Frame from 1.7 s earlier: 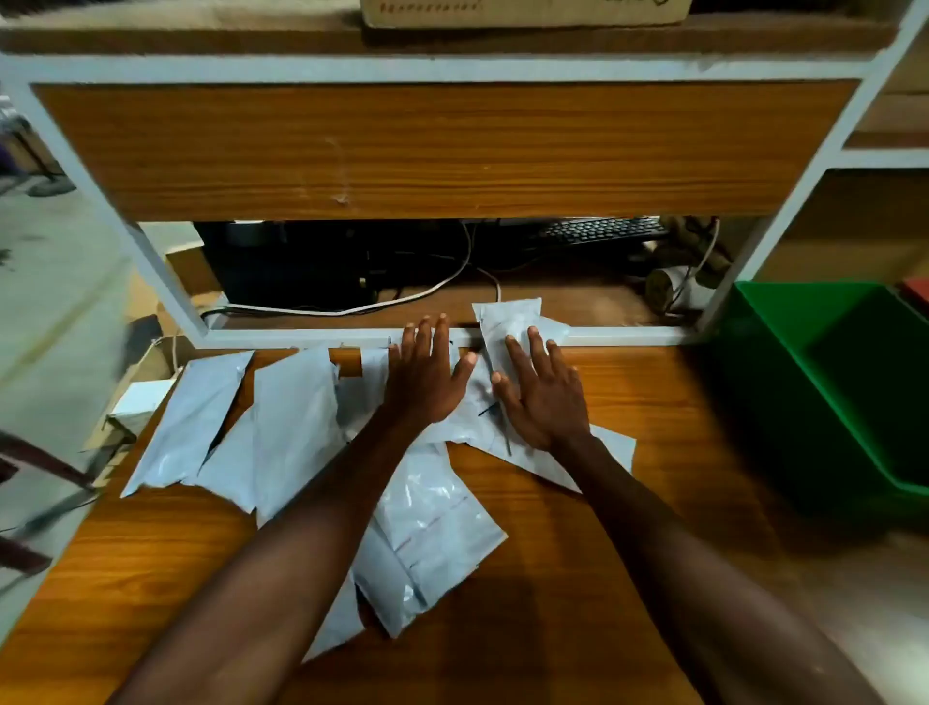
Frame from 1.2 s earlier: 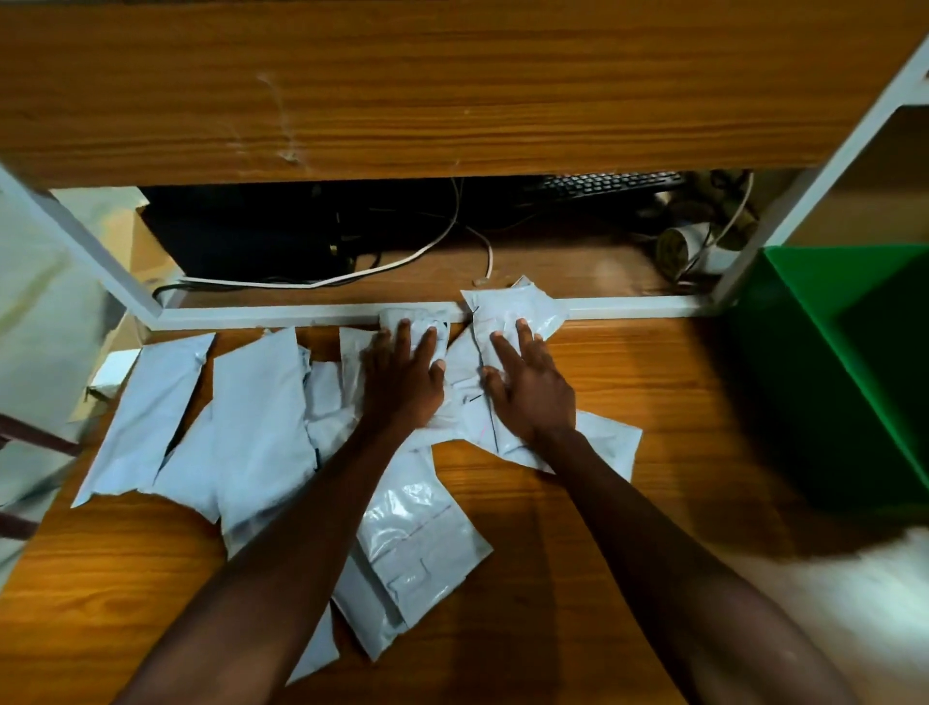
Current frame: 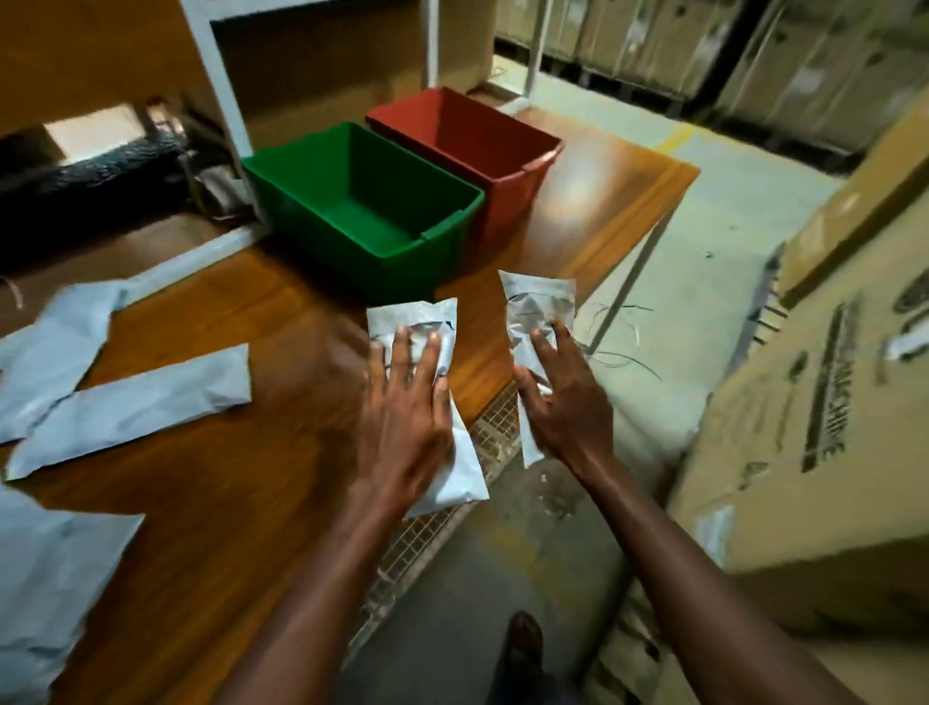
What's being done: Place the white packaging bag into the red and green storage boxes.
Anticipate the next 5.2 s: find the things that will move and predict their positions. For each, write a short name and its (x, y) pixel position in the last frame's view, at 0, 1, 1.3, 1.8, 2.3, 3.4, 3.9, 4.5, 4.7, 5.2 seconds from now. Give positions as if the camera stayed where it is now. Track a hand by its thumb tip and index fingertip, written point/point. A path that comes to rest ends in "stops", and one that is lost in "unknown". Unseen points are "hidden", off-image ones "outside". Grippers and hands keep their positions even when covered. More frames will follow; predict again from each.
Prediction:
white packaging bag: (539, 356) (547, 109) (491, 93) (444, 154) (448, 173) (467, 160) stops
white packaging bag: (424, 407) (493, 108) (455, 106) (425, 109) (412, 120) (457, 117) (443, 169) (443, 187) (449, 170) (449, 170)
left hand: (442, 378)/(432, 329) (497, 90)/(479, 61) (455, 83)/(431, 65) (423, 84)/(402, 66) (410, 97)/(389, 78) (459, 99)/(439, 85) (447, 154)/(426, 138) (446, 164)/(419, 152) (491, 124)/(460, 102) (553, 222)/(510, 200)
right hand: (519, 367)/(534, 326) (544, 107)/(544, 78) (489, 91)/(477, 67) (444, 153)/(432, 141) (439, 176)/(432, 153) (528, 64)/(503, 46) (567, 65)/(546, 38) (590, 72)/(570, 41) (579, 84)/(553, 57) (555, 188)/(518, 162)

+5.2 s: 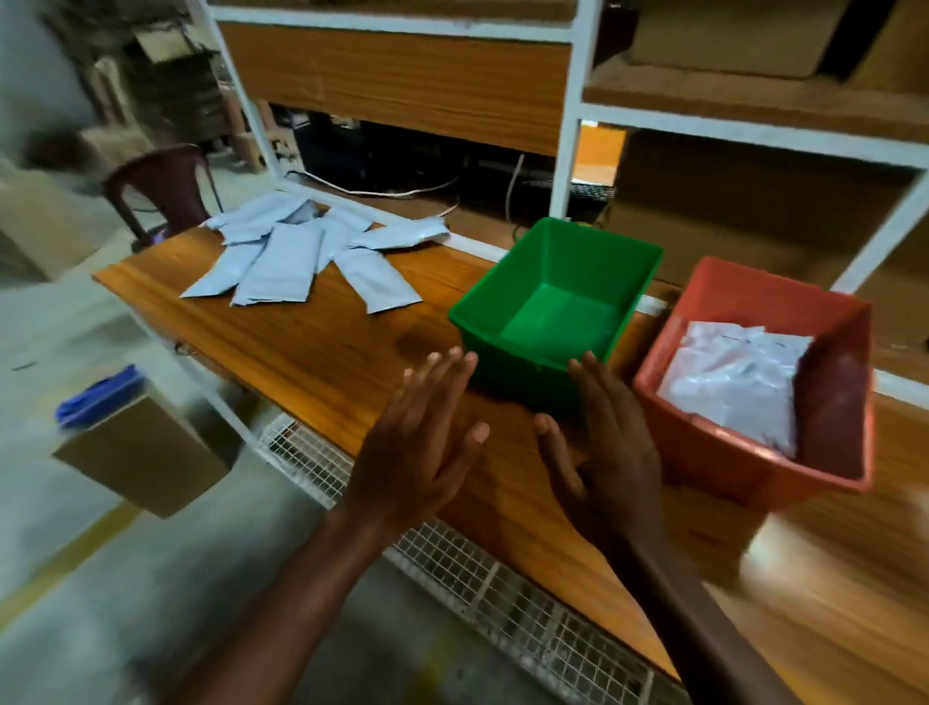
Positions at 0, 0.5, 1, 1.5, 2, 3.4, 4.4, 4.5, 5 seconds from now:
white packaging bag: (283, 263) (283, 263) (283, 263) (301, 272) (303, 277) (351, 295) (537, 273) (534, 273) (559, 279)
white packaging bag: (376, 279) (376, 279) (376, 279) (381, 293) (368, 302) (464, 387) (591, 376) (591, 377) (611, 348)
left hand: (481, 423)/(469, 357) (280, 345)/(266, 298) (293, 265)/(287, 238) (318, 269)/(323, 255) (321, 282)/(332, 263) (399, 311)/(430, 275) (561, 282)/(583, 251) (558, 279)/(580, 248) (582, 289)/(603, 265)
right hand: (545, 417)/(574, 365) (326, 336)/(349, 300) (320, 256)/(350, 244) (345, 270)/(373, 265) (336, 280)/(362, 271) (442, 359)/(489, 342) (575, 332)/(631, 326) (573, 338)/(627, 329) (614, 307)/(642, 297)

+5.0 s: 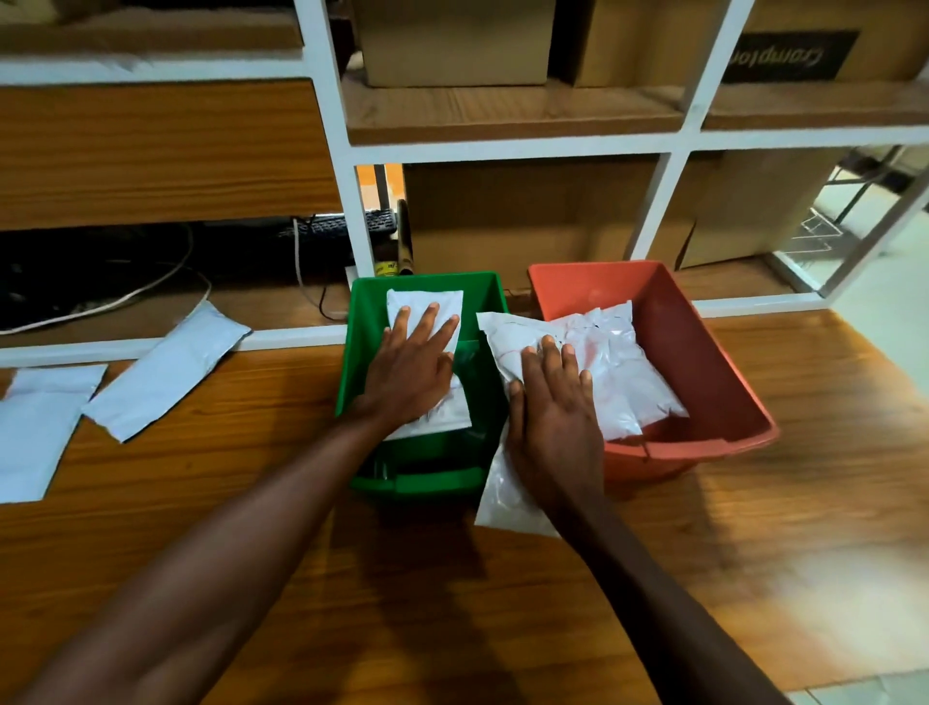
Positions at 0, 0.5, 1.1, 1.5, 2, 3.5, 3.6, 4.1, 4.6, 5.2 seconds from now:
white packaging bag: (425, 363) (415, 388) (404, 405) stops
white packaging bag: (531, 422) (526, 384) (485, 364) (447, 376) (458, 400) (454, 388) stops
white packaging bag: (168, 371) (168, 371) (168, 371) (168, 371) (168, 371) (168, 371) (168, 371) (168, 371) (167, 364) (186, 388)
left hand: (447, 357)/(450, 318) (434, 388)/(434, 355) (425, 326)/(410, 286) (345, 337)/(332, 285) (379, 358)/(371, 305) outside outside outside/(6, 411) (75, 418)/(70, 379) (54, 413)/(63, 377)
right hand: (520, 382)/(530, 352) (518, 344)/(526, 318) (479, 325)/(484, 301) (436, 343)/(443, 328) (432, 383)/(460, 357) outside/(14, 481) outside/(9, 459) (13, 435)/(84, 390) (94, 367)/(152, 331) (136, 385)/(165, 354)

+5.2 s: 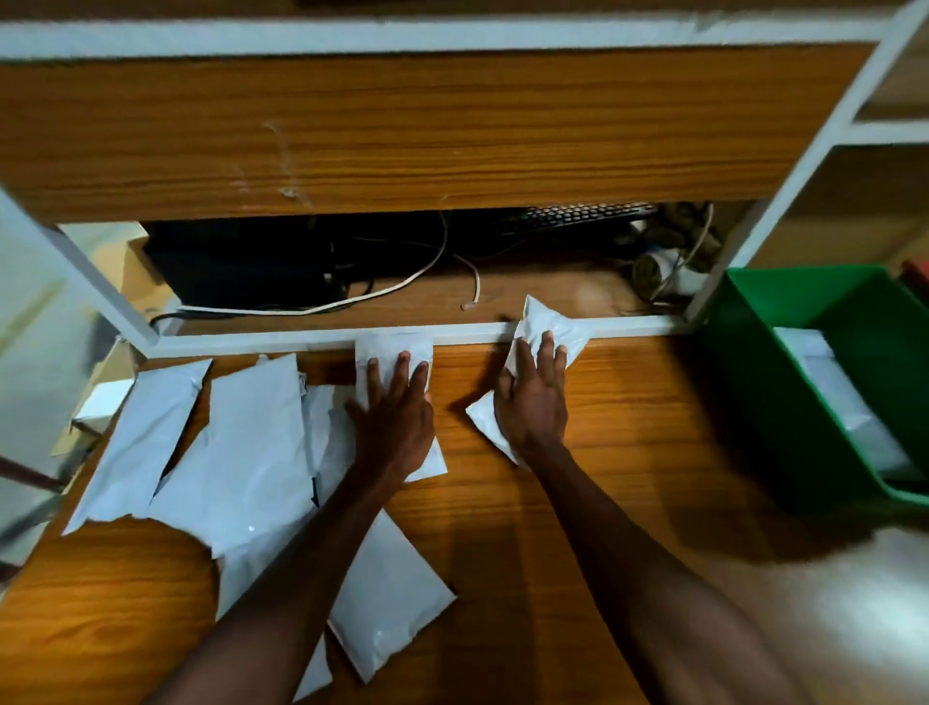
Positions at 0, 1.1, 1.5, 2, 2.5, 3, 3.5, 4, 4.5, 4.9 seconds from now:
white packaging bag: (398, 404) outside outside outside outside outside outside outside outside outside
white packaging bag: (530, 378) outside outside outside outside outside outside stops
left hand: (429, 402)/(424, 364) outside outside outside outside outside outside outside outside outside
right hand: (506, 375)/(520, 343) outside outside outside outside outside outside outside outside outside

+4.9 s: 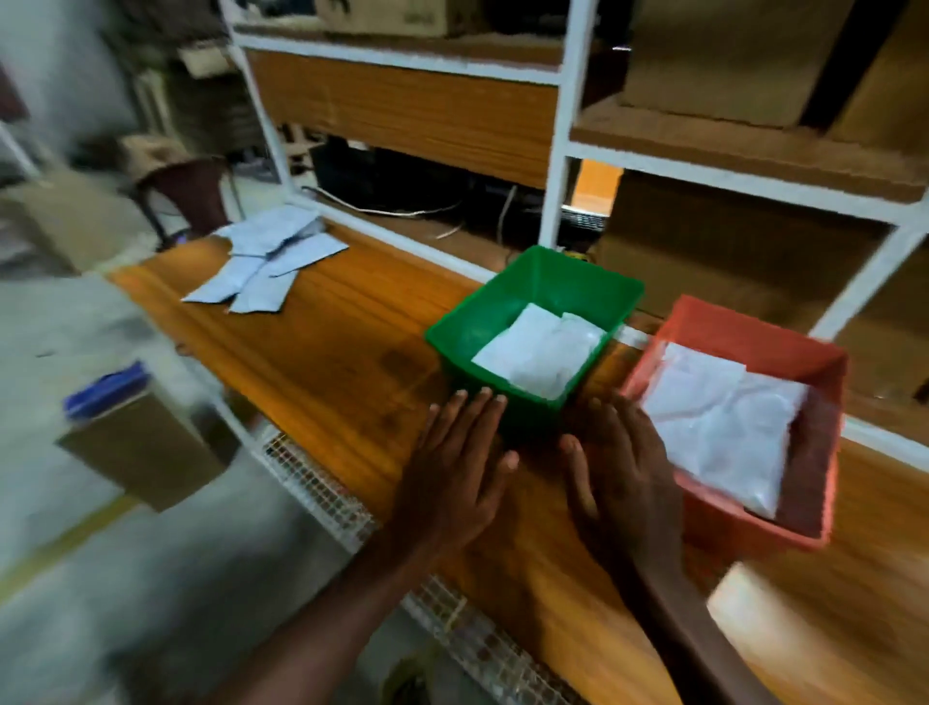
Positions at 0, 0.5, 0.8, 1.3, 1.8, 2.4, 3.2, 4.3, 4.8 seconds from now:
white packaging bag: hidden hidden (270, 216) (270, 216) (270, 216) (267, 215) (251, 194) (193, 379) (352, 389)
white packaging bag: (273, 230) (273, 230) (273, 230) (273, 230) (273, 230) (297, 237) (280, 228) (176, 519) (360, 519)
left hand: (511, 454)/(501, 404) (246, 391)/(242, 352) (172, 332)/(168, 301) (186, 236)/(183, 216) (217, 202)/(233, 192) (273, 209)/(288, 203) (250, 197)/(267, 182) (187, 394)/(229, 384) (355, 411)/(402, 388)
right hand: (575, 436)/(597, 409) (304, 390)/(337, 362) (228, 325)/(264, 301) (212, 231)/(246, 217) (245, 213)/(277, 206) (272, 219)/(296, 211) (262, 207)/(283, 199) (179, 456)/(211, 463) (354, 453)/(401, 455)

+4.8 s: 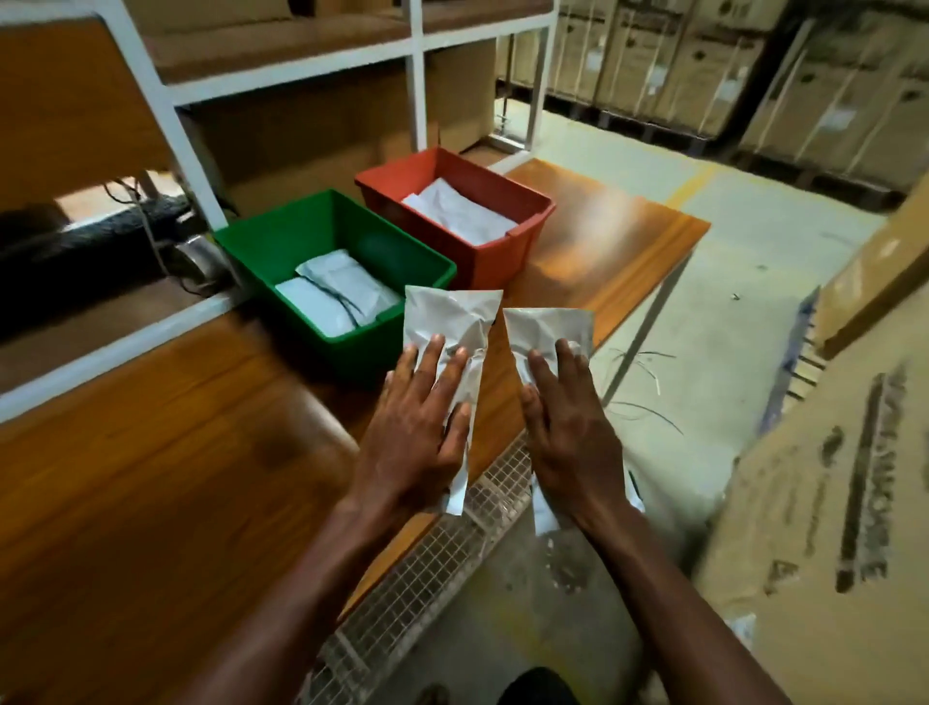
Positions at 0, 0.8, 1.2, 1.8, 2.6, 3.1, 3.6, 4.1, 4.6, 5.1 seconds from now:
white packaging bag: (446, 395) (331, 266) (322, 304) (323, 307) (323, 307) (323, 307) (323, 307) (323, 307) hidden hidden
white packaging bag: (563, 414) (462, 228) (448, 210) (415, 224) (367, 287) (370, 284) (366, 282) (366, 282) hidden hidden
left hand: (465, 404)/(458, 345) (350, 258)/(325, 237) (353, 293)/(316, 279) (351, 250)/(308, 234) (294, 263)/(239, 240) (308, 281)/(245, 260) (378, 348)/(295, 322) (223, 682)/(113, 676) outside outside
right hand: (530, 387)/(535, 347) (434, 205)/(416, 180) (424, 187)/(402, 170) (384, 200)/(369, 186) (336, 289)/(342, 267) (334, 270)/(335, 255) (359, 265)/(346, 246) (289, 548)/(259, 492) outside outside

